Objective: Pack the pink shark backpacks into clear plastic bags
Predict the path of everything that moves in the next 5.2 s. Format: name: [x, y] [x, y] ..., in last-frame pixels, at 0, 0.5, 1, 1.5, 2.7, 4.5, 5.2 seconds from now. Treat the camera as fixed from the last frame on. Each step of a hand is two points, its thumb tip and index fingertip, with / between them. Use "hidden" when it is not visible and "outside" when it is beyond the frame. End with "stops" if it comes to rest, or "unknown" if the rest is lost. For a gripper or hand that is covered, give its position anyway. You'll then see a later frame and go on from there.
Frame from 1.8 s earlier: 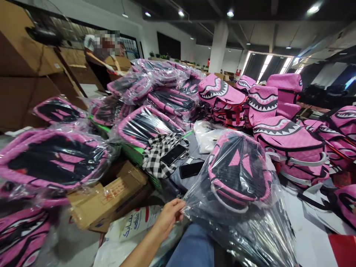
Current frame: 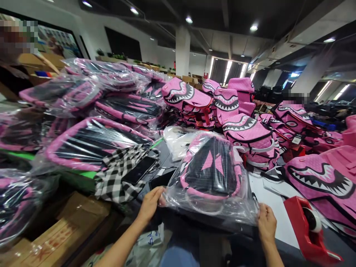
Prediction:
left hand: [162, 190]/[165, 195] [206, 208]/[200, 201] [207, 192]/[199, 201] [206, 193]/[197, 201] [205, 192]/[196, 199] [189, 187]/[183, 190] [188, 188]/[183, 192]
right hand: [262, 205]/[259, 210] [269, 206]/[266, 209] [266, 212]/[262, 219] [332, 246]/[335, 253] [261, 227]/[264, 237] unknown

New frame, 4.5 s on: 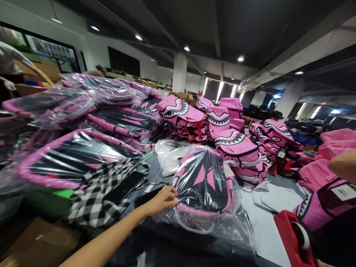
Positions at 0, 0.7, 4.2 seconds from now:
left hand: [180, 202]/[173, 205] [178, 203]/[173, 207] [192, 189]/[197, 189]

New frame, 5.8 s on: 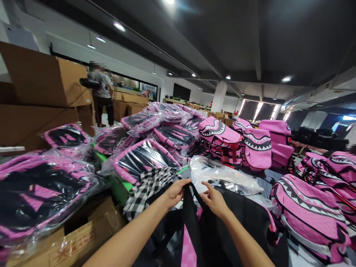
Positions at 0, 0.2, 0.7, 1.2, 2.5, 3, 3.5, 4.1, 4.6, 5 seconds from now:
pink shark backpack: [228, 230] [227, 233] [234, 251] [236, 243] [235, 249] [236, 261] outside [239, 266] outside outside
left hand: [196, 180]/[193, 183] [202, 181]/[198, 179] [235, 195]/[231, 195] [258, 230]/[264, 217] [235, 217]/[231, 218] [229, 224]/[234, 206] [231, 225]/[235, 210] [239, 210]/[236, 200] outside outside
right hand: [199, 194]/[197, 189] [200, 183]/[196, 180] outside [279, 211]/[281, 221] [254, 212]/[257, 203] [260, 242]/[262, 229] [250, 227]/[252, 223] [247, 230]/[245, 219] [251, 223]/[248, 212] outside

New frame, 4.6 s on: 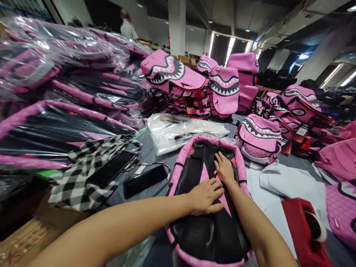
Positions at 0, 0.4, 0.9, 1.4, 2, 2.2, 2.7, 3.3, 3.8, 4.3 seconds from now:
pink shark backpack: [208, 199] [212, 196] [212, 189] [205, 186] [204, 169] [200, 168] [204, 166] [200, 200] stops
clear plastic bag: hidden hidden hidden hidden [186, 135] [186, 136] [188, 128] [191, 180] [182, 185] [199, 170]
left hand: [226, 212]/[225, 197] [218, 195]/[224, 192] [212, 236]/[229, 212] [202, 220]/[211, 202] [210, 177]/[208, 157] [208, 174]/[209, 157] [207, 174]/[208, 157] [207, 222]/[213, 207] [196, 217]/[203, 205] [201, 210]/[198, 218]
right hand: [218, 160]/[215, 153] [208, 224]/[207, 217] [213, 196]/[211, 196] [207, 165]/[206, 155] [204, 134]/[201, 134] [202, 126]/[200, 121] [207, 101]/[208, 103] [224, 200]/[215, 199] [202, 199]/[214, 202] [227, 140]/[226, 146]

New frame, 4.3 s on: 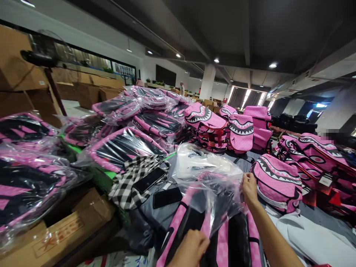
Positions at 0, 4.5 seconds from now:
clear plastic bag: [216, 194] [215, 206]
left hand: [214, 234]/[210, 244] [201, 253]/[208, 237]
right hand: [240, 172]/[239, 178] outside/[216, 256]

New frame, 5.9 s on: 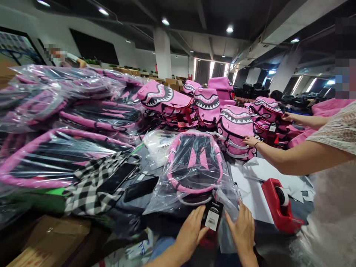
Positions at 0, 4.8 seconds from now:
pink shark backpack: [195, 163] [202, 172]
clear plastic bag: [192, 178] [194, 191]
left hand: [204, 227]/[208, 209] [134, 247]/[134, 256]

